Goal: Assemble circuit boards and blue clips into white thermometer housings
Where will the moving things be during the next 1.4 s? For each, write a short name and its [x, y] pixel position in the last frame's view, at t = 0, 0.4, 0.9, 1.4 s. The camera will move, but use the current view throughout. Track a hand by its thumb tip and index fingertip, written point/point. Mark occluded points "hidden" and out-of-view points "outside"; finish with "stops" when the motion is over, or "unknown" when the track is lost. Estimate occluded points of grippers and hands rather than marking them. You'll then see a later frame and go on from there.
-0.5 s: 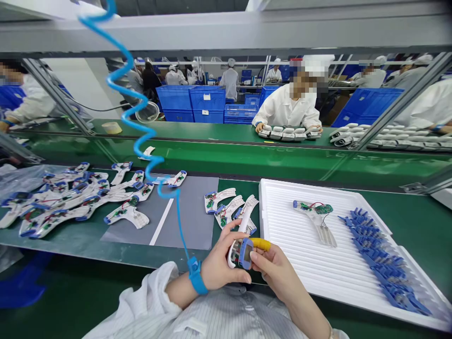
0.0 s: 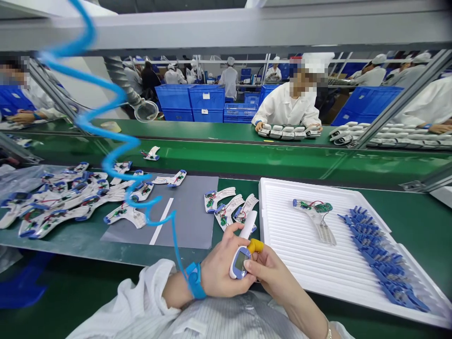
white thermometer housing with circuit board and blue clip: [242, 252] [236, 244] hidden hidden
white thermometer housing with circuit board: [316, 216] [316, 216] [249, 249] [247, 252]
left hand: [249, 279]/[250, 245] [235, 241]/[238, 233] [234, 226]/[256, 241] [254, 286]/[256, 247]
right hand: [245, 261]/[241, 255] [289, 224]/[294, 221] [277, 251]/[262, 233] [259, 271]/[246, 261]

